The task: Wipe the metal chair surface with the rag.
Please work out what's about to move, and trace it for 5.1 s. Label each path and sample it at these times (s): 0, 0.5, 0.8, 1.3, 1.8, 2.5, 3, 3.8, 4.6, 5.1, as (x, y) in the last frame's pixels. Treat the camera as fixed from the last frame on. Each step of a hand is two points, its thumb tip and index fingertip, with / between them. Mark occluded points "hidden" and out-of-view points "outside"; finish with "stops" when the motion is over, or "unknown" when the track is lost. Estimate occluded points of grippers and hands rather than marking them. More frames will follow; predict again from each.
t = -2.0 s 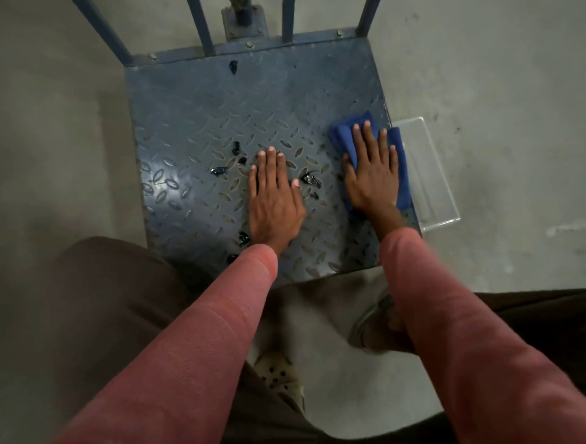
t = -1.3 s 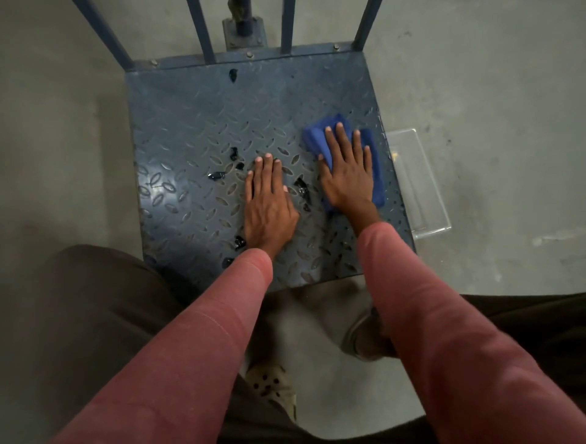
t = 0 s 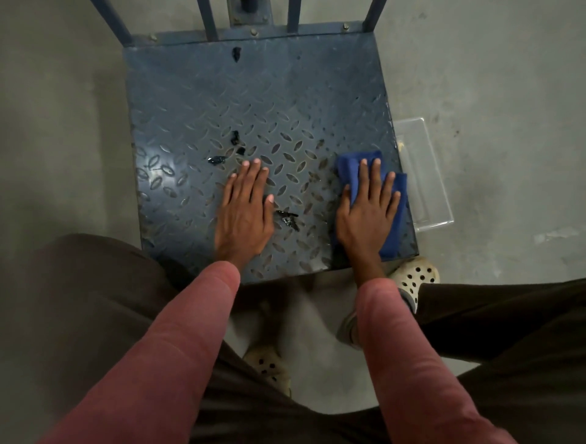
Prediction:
blue rag: (371, 203) (359, 174) (317, 236) (319, 197) (362, 227) (347, 174) (295, 204) (292, 155) (275, 155) (304, 130)
black plastic scrap: (287, 219) (287, 219) (271, 215) (255, 217) stops
left hand: (268, 194)/(260, 166) (255, 193)/(247, 165) (254, 191)/(249, 165) (218, 171)/(218, 153) (223, 173)/(201, 147) (227, 178)/(204, 150) (222, 177)/(203, 150) stops
right hand: (350, 190)/(371, 166) (344, 168)/(357, 141) (296, 237)/(311, 205) (295, 195)/(314, 163) (341, 220)/(362, 193) (330, 173)/(342, 143) (264, 200)/(293, 168) (267, 153)/(285, 119) (263, 159)/(256, 129) (282, 128)/(289, 98)

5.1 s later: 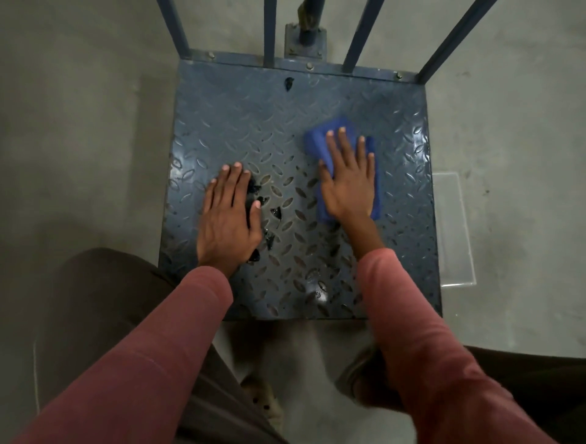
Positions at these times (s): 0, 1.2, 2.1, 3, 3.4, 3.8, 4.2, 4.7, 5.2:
blue rag: (343, 169) (354, 116) (307, 105) (299, 103) (348, 111) (367, 112) (288, 110) (367, 127) (293, 118)
black plastic scrap: (288, 83) (288, 83) (288, 83) (288, 83) (288, 83) (288, 83) (229, 100) (210, 103) (210, 103)
right hand: (323, 164)/(333, 136) (331, 104)/(347, 79) (275, 107)/(282, 75) (278, 106)/(278, 75) (316, 104)/(331, 82) (357, 111)/(365, 89) (256, 122)/(260, 93) (335, 115)/(361, 92) (272, 122)/(274, 94)

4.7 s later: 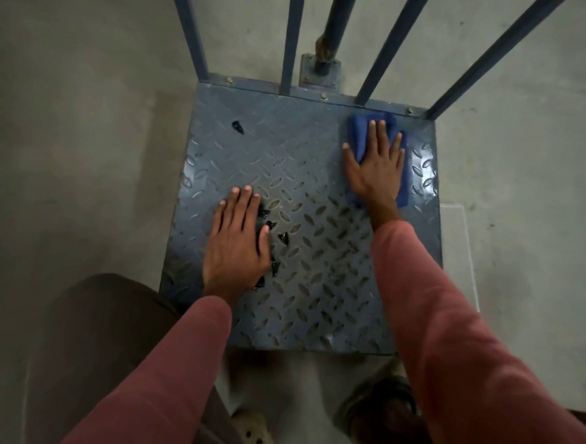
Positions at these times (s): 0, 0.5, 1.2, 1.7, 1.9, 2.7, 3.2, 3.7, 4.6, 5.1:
blue rag: (377, 158) (306, 145) (338, 158) (301, 143) (303, 140) (263, 121) (272, 121) (306, 137) (221, 134) (223, 113)
black plastic scrap: (237, 127) (237, 127) (237, 127) (237, 127) (237, 127) (198, 146) (169, 203) stops
right hand: (347, 146)/(373, 124) (285, 148)/(288, 121) (339, 158)/(337, 128) (298, 144)/(291, 119) (291, 143)/(285, 116) (250, 114)/(244, 96) (258, 113)/(255, 96) (285, 137)/(285, 115) (211, 156)/(188, 136) (209, 116)/(194, 96)

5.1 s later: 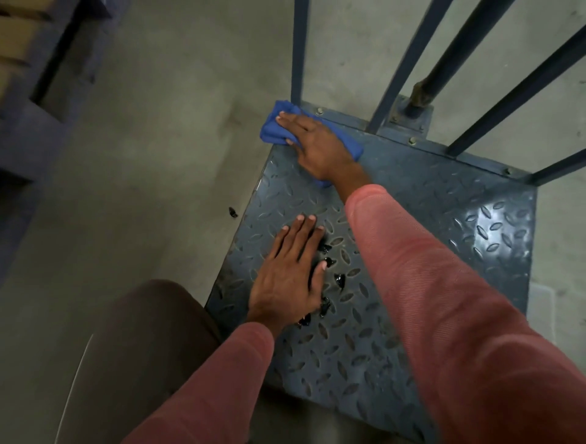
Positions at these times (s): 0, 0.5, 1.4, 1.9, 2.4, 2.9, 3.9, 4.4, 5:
blue rag: (307, 140) (327, 151) (423, 231) (417, 260) (445, 253) (447, 253) (439, 267) stops
left hand: (321, 261)/(315, 226) (321, 261)/(315, 226) (321, 261)/(316, 226) (321, 262)/(317, 226) (320, 261)/(315, 228) (318, 260)/(315, 229) (318, 239)/(305, 255) (316, 236)/(298, 251) (313, 244)/(284, 256)
right hand: (293, 142)/(284, 120) (309, 151)/(302, 132) (406, 228)/(415, 202) (396, 259)/(405, 229) (422, 244)/(437, 217) (418, 244)/(439, 217) (408, 265)/(433, 238) stops

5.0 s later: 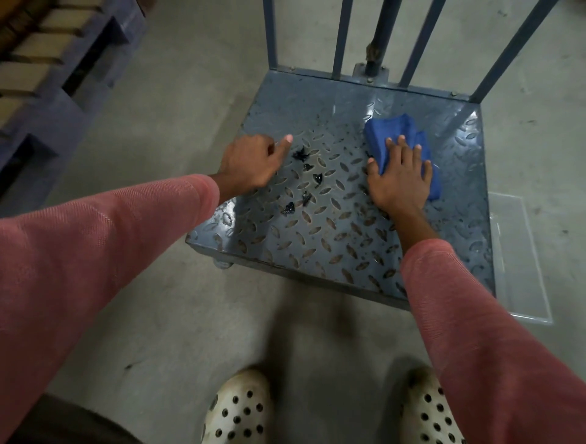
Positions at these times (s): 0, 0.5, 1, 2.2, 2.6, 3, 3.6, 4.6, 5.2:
blue rag: (401, 156) (401, 155) (403, 159) (403, 159) (403, 159) (403, 159) (398, 156) (352, 240) (359, 174)
left hand: (289, 134)/(269, 164) (290, 139)/(276, 136) (307, 140)/(282, 107) (314, 103)/(307, 108) (296, 120)/(283, 116) (290, 160)/(271, 152) (281, 181)/(269, 152) (274, 197)/(258, 171) (272, 196)/(257, 171)
right hand: (374, 160)/(395, 141) (373, 160)/(393, 140) (329, 191)/(342, 167) (293, 201)/(290, 213) (326, 203)/(331, 201) (326, 201)/(331, 197) (376, 159)/(396, 137) (336, 248)/(363, 224) (346, 167)/(364, 149)

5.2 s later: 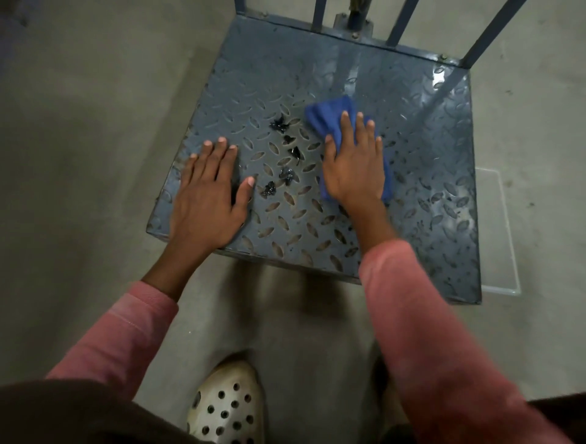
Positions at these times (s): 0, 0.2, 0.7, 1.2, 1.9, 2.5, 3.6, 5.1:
blue rag: (348, 149) (327, 235) (344, 138) (346, 218) (313, 104) (324, 129) (301, 169) (310, 169)
black plastic scrap: (287, 175) (287, 175) (287, 175) (287, 175) (287, 175) (287, 175) (268, 175) (251, 181)
black plastic scrap: (279, 124) (279, 124) (279, 124) (279, 124) (279, 124) (279, 124) (249, 177) (231, 189)
black plastic scrap: (269, 189) (269, 189) (269, 189) (269, 189) (269, 189) (269, 189) (266, 190) (248, 201)
left hand: (249, 175)/(229, 144) (248, 176)/(227, 144) (248, 177)/(229, 145) (247, 177)/(228, 145) (247, 173)/(229, 143) (229, 178)/(223, 146) (217, 189)/(214, 154) (215, 191)/(212, 159)
right hand: (332, 140)/(351, 119) (310, 231)/(336, 201) (328, 129)/(350, 106) (336, 209)/(358, 180) (301, 102)/(298, 79) (316, 126)/(317, 98) (297, 161)/(295, 135) (313, 173)/(306, 145)

